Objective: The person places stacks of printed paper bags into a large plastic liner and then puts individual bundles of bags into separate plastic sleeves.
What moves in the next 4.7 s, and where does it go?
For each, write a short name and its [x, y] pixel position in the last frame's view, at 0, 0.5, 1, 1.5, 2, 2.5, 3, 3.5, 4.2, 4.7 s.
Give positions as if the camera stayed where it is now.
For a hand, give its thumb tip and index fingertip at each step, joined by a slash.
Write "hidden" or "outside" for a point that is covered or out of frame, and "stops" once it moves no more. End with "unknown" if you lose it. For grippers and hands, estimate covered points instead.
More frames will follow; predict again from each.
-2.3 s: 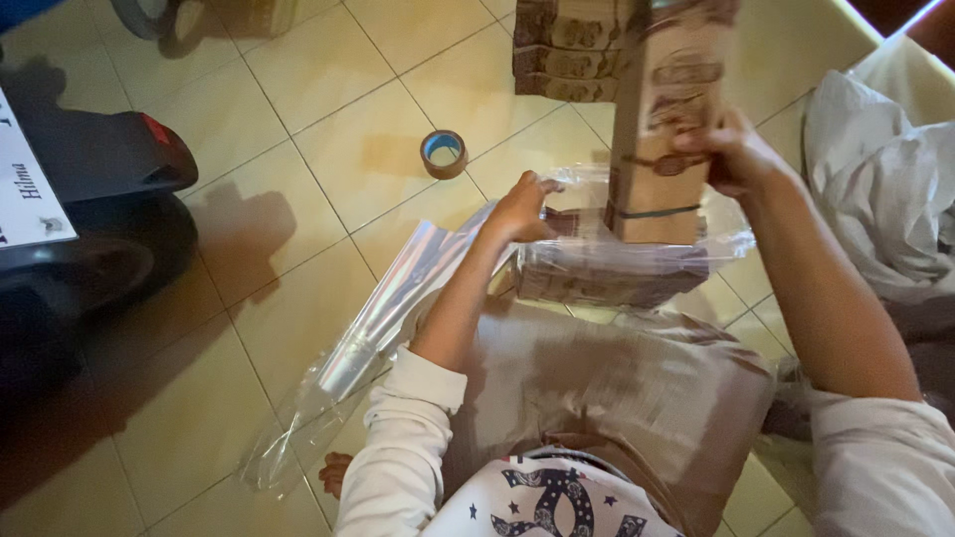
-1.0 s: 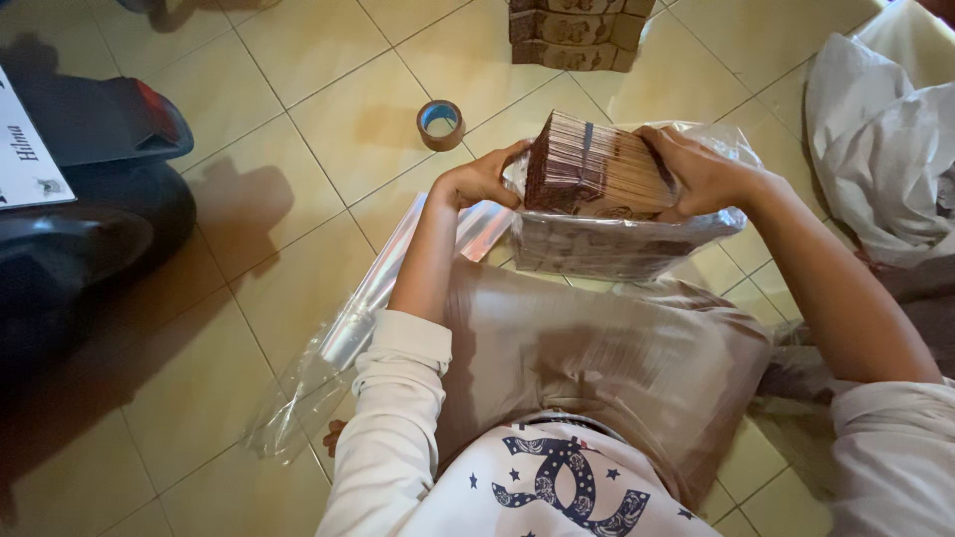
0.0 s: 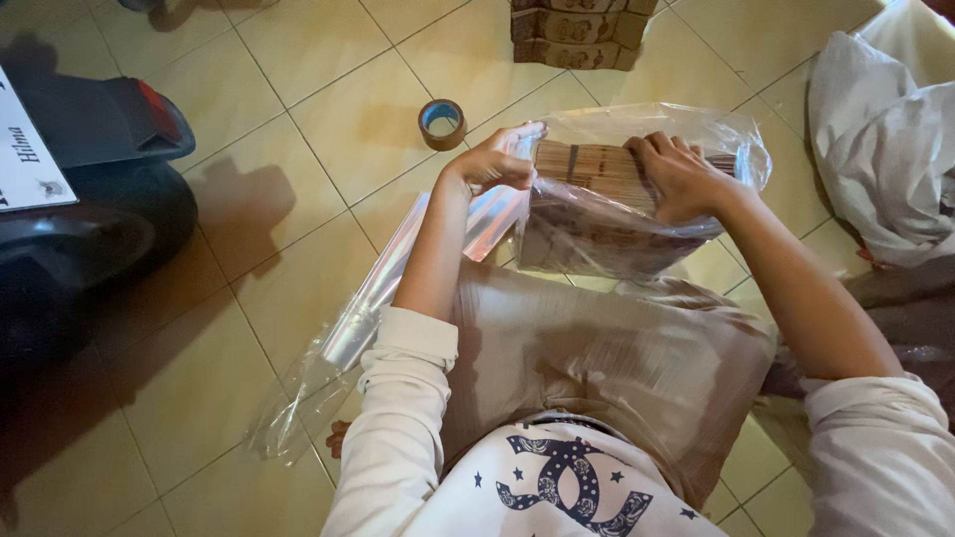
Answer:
banded bundle of brown printed paper bags: [627, 182] [628, 180] [630, 180] [632, 177] [614, 171] [589, 182] [606, 195] [611, 249] stops
banded bundle of brown printed paper bags: hidden hidden hidden hidden hidden hidden hidden outside [564, 9] [577, 29]
clear plastic bag filled with paper bag bundles: [634, 201] [634, 199] [636, 197] [637, 194] [623, 189] [593, 188] [606, 192] [574, 209] stops
left hand: [532, 170]/[544, 130] [531, 169]/[551, 125] [531, 171]/[551, 124] [531, 167]/[552, 118] [506, 139]/[503, 95] [472, 169]/[502, 168] [467, 170]/[495, 164] [449, 218]/[463, 204] stops
right hand: [650, 217]/[631, 140] [645, 214]/[630, 140] [661, 199]/[632, 138] [661, 197]/[634, 135] [652, 189]/[659, 117] [708, 165]/[662, 161] [733, 142]/[709, 153] [597, 79]/[603, 20] [578, 59]/outside [589, 83]/outside

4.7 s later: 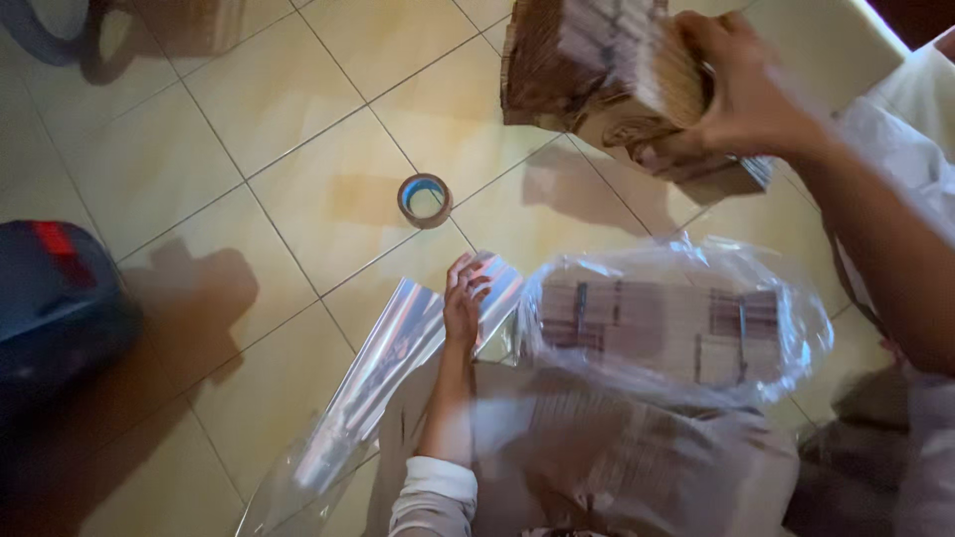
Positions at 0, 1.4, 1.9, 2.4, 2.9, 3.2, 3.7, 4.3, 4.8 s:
banded bundle of brown printed paper bags: [657, 97] [801, 407] [816, 419] [832, 449] [758, 371] stops
clear plastic bag filled with paper bag bundles: [668, 328] [678, 368] [687, 375] [691, 367] [661, 316] [659, 305] [683, 318] [691, 317] [694, 315]
left hand: [463, 278]/[468, 255] [569, 317]/[568, 242] [571, 318]/[586, 250] [570, 293]/[582, 235] [543, 200]/[546, 220] [551, 201]/[551, 208] [572, 212]/[575, 207] [565, 223]/[558, 202] [564, 328]/[524, 212]
right hand: [655, 155]/[679, 21] [715, 340]/[737, 226] [731, 350]/[734, 239] [734, 360]/[722, 240] [831, 247]/[798, 252] [787, 254]/[771, 249] [864, 240]/[858, 228] [923, 251]/[939, 225] [881, 296]/[912, 239]

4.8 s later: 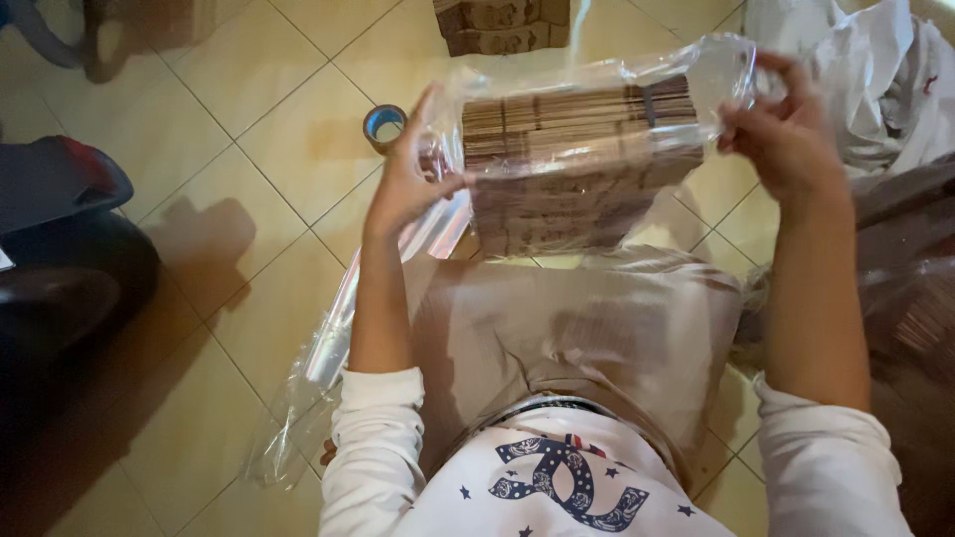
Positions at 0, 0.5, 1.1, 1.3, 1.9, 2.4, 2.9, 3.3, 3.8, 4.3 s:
banded bundle of brown printed paper bags: [575, 198] [575, 198] [574, 208] [573, 216] [573, 209] [577, 216] [713, 195] [784, 197] [798, 173] [774, 186]
banded bundle of brown printed paper bags: [579, 134] [579, 134] [580, 152] [581, 159] [583, 151] [587, 157] [744, 137] [833, 140] [849, 122] [816, 134]
clear plastic bag filled with paper bag bundles: [579, 149] [582, 136] [578, 155] [579, 162] [581, 154] [579, 153] [719, 144] [800, 150] [811, 147] [773, 167]
left hand: [479, 182]/[424, 79] [452, 159]/[380, 60] [463, 103]/[457, 90] [461, 111]/[470, 108] [474, 135]/[481, 117] [458, 104]/[470, 112] [623, 50]/[630, 49] [753, 20]/[756, 28] outside [696, 32]/[697, 36]
right hand: [731, 106]/[753, 56] [724, 139]/[778, 40] [709, 73]/[698, 85] [705, 80]/[698, 88] [717, 72]/[714, 72] [729, 81]/[725, 68] [935, 80]/[924, 91] outside outside outside

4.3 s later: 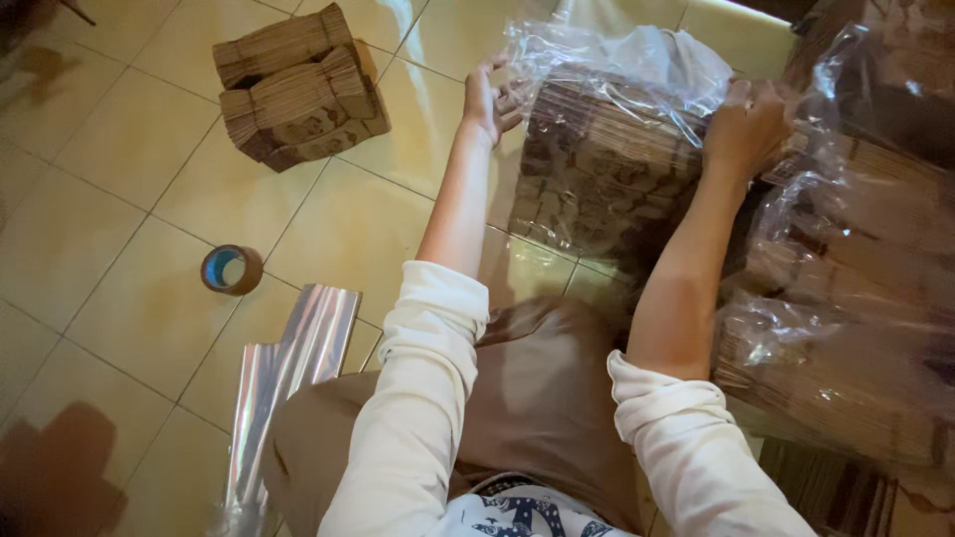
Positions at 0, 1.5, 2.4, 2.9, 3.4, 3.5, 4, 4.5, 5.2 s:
empty clear plastic sleeve: hidden hidden hidden [345, 306] [351, 311] [347, 310] [363, 305] [428, 247] [511, 190]
pack of shiny clear plastic sleeves: [286, 370] [299, 389] [293, 383] [294, 379] [294, 384] [295, 394] [300, 385] [304, 381] [273, 382]
left hand: [497, 60]/[507, 60] [335, 318]/[325, 308] [332, 307]/[333, 304] [345, 305]/[336, 303] [328, 308]/[318, 296] [295, 311]/[292, 302] [361, 308]/[367, 287] [369, 341]/[347, 296] [285, 389]/[259, 355]
right hand: [740, 93]/[734, 88] [437, 326]/[433, 316] [372, 312]/[368, 302] [357, 305]/[370, 301] [366, 297]/[364, 302] [385, 282]/[383, 289] [419, 268]/[402, 274] [503, 176]/[487, 178] [618, 77]/[604, 82]

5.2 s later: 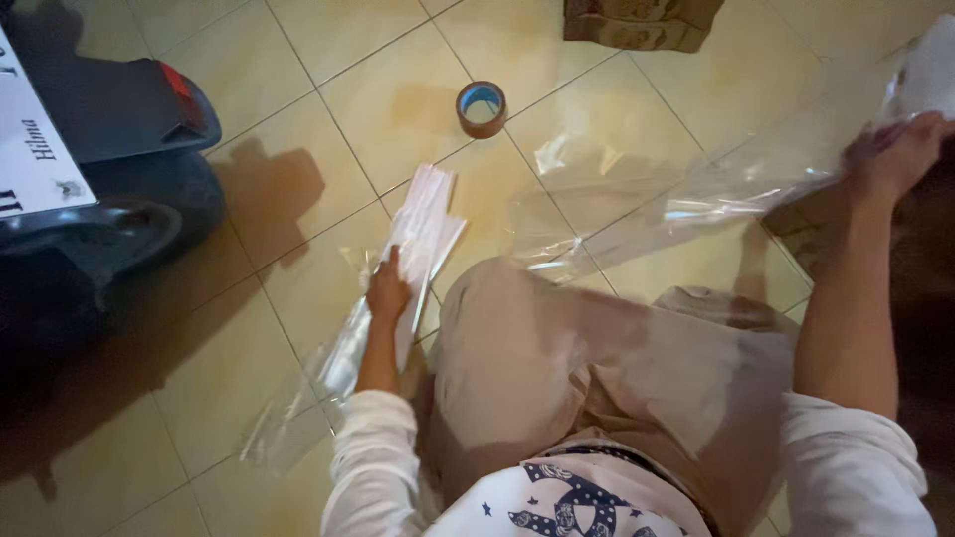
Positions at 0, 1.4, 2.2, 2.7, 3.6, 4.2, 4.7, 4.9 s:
empty clear plastic sleeve: [716, 194] [610, 248] [648, 290] [627, 308] [593, 315] [605, 303] [602, 334] [596, 338]
pack of shiny clear plastic sleeves: [395, 272] [372, 314] stops
left hand: [405, 282]/[397, 242] [495, 201]/[502, 198] [565, 316]/[565, 308] [541, 322]/[539, 306] [548, 314]/[553, 298] [513, 285]/[517, 286] [604, 346]/[608, 320] [587, 322]/[595, 302]
right hand: [936, 121]/[913, 121] [661, 251]/[680, 229] [605, 312]/[605, 313] [700, 306]/[686, 304] [660, 322]/[644, 316] [687, 311]/[680, 297] [657, 318]/[632, 313] [643, 340]/[623, 315]

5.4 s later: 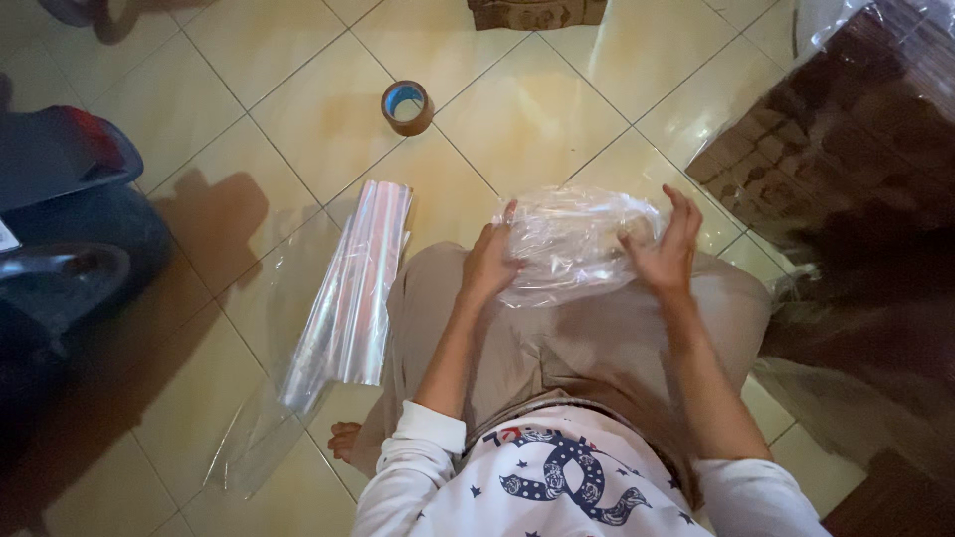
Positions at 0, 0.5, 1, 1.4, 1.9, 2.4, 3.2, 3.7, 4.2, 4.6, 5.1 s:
empty clear plastic sleeve: [575, 246] [558, 254] [568, 273] [563, 255] [567, 256] [560, 246] [554, 257] [561, 260] [572, 263] [577, 256] [572, 232]
left hand: [517, 264]/[512, 201] [505, 237]/[484, 205] [547, 266]/[547, 253] [495, 263]/[502, 210] [514, 266]/[527, 224] [531, 250]/[532, 238] [513, 242]/[525, 207] [507, 273]/[511, 266] [544, 290]/[566, 275] [500, 243]/[525, 212] [493, 240]/[525, 210]
right hand: [628, 236]/[657, 197] [575, 294]/[578, 239] [589, 323]/[570, 242] [586, 309]/[592, 298] [565, 236]/[566, 230] [547, 254]/[554, 228] [584, 305]/[569, 255] [579, 259]/[585, 236] [601, 286]/[592, 248] [584, 291]/[566, 245] [615, 255]/[605, 183]

